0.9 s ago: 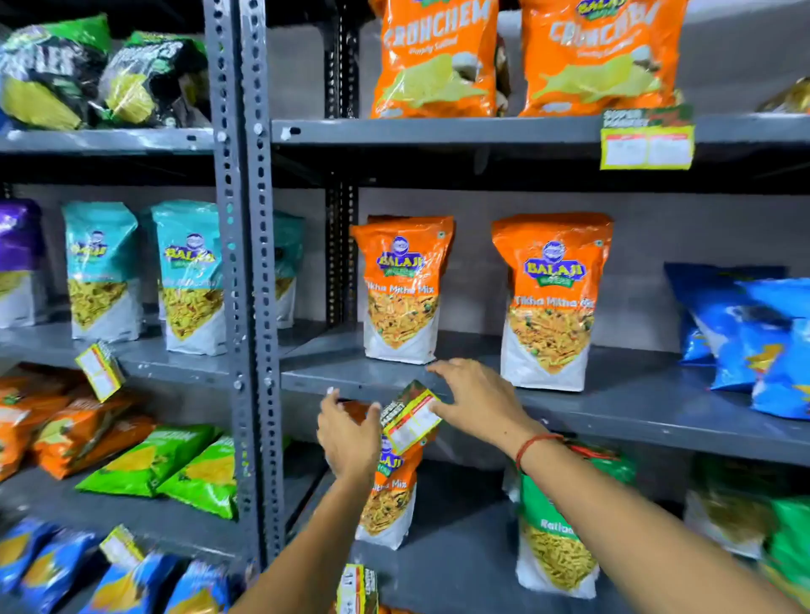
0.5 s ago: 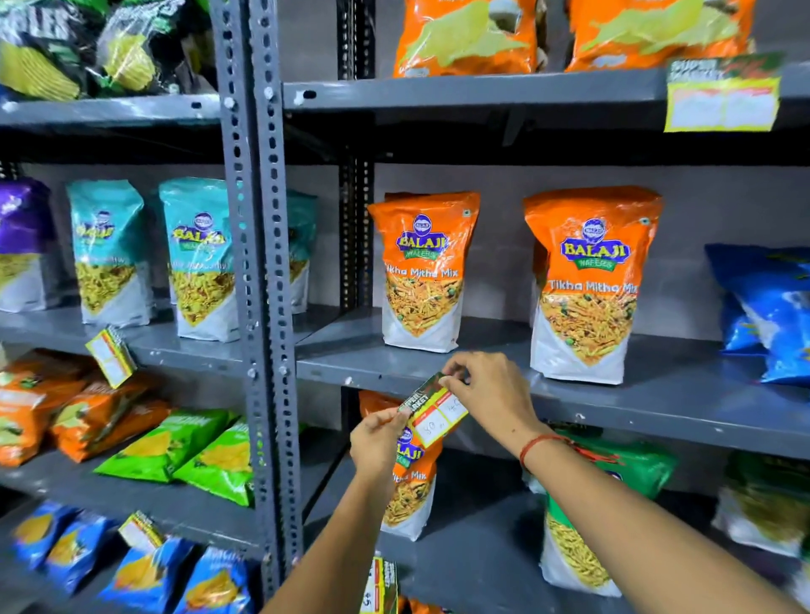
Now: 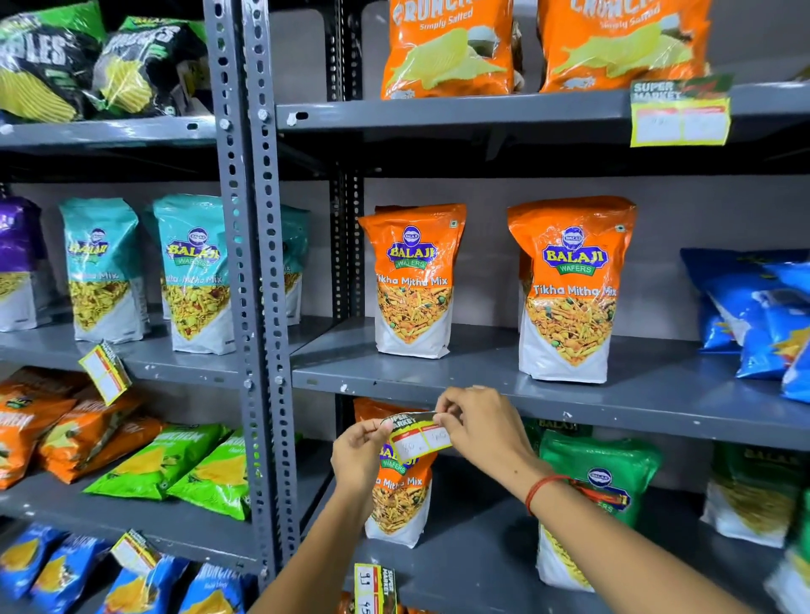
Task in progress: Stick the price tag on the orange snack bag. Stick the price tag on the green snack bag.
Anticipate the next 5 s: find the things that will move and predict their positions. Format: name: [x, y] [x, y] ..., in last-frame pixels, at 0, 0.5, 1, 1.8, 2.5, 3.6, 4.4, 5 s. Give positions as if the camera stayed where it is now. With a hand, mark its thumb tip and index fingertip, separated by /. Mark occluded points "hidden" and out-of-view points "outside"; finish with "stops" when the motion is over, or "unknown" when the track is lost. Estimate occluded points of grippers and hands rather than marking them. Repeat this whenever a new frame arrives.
yellow price tag marked 80/40: [419, 436] [419, 425] [420, 411] stops
left hand: [393, 426]/[393, 434] [393, 393]/[389, 404] [393, 382]/[386, 391] [530, 360]/[516, 349] outside outside outside outside
right hand: [438, 416]/[441, 416] [444, 404]/[459, 415] [447, 391]/[460, 403] [549, 417]/[562, 407] outside outside outside outside

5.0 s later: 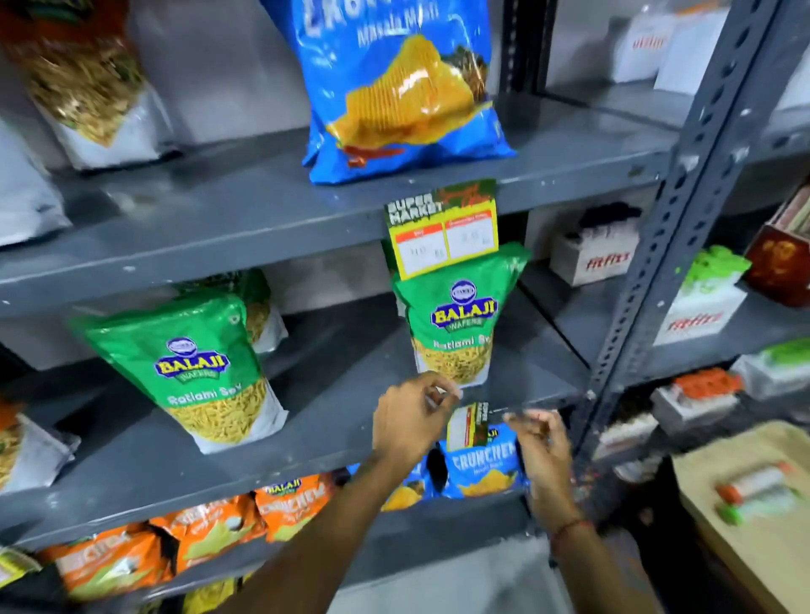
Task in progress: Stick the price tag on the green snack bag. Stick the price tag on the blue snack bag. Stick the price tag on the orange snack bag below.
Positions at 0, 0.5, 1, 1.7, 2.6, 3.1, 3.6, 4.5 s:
yellow supermarket price tag: [467, 427] [480, 429] [480, 448] [481, 431] [450, 434] hidden hidden hidden
yellow price tag with bold numbers: [13, 565] [13, 565] [13, 565] [13, 565] [13, 565] [29, 550] [92, 545] [74, 568]
left hand: [457, 392]/[449, 393] [482, 399]/[487, 396] [461, 429]/[455, 434] [450, 427]/[453, 431] [232, 511]/[223, 527] outside outside outside
right hand: [506, 419]/[522, 417] [467, 444]/[464, 439] [500, 446]/[501, 446] [501, 420]/[505, 421] [287, 456]/[295, 441] outside/[11, 606] [15, 578]/[2, 578] outside

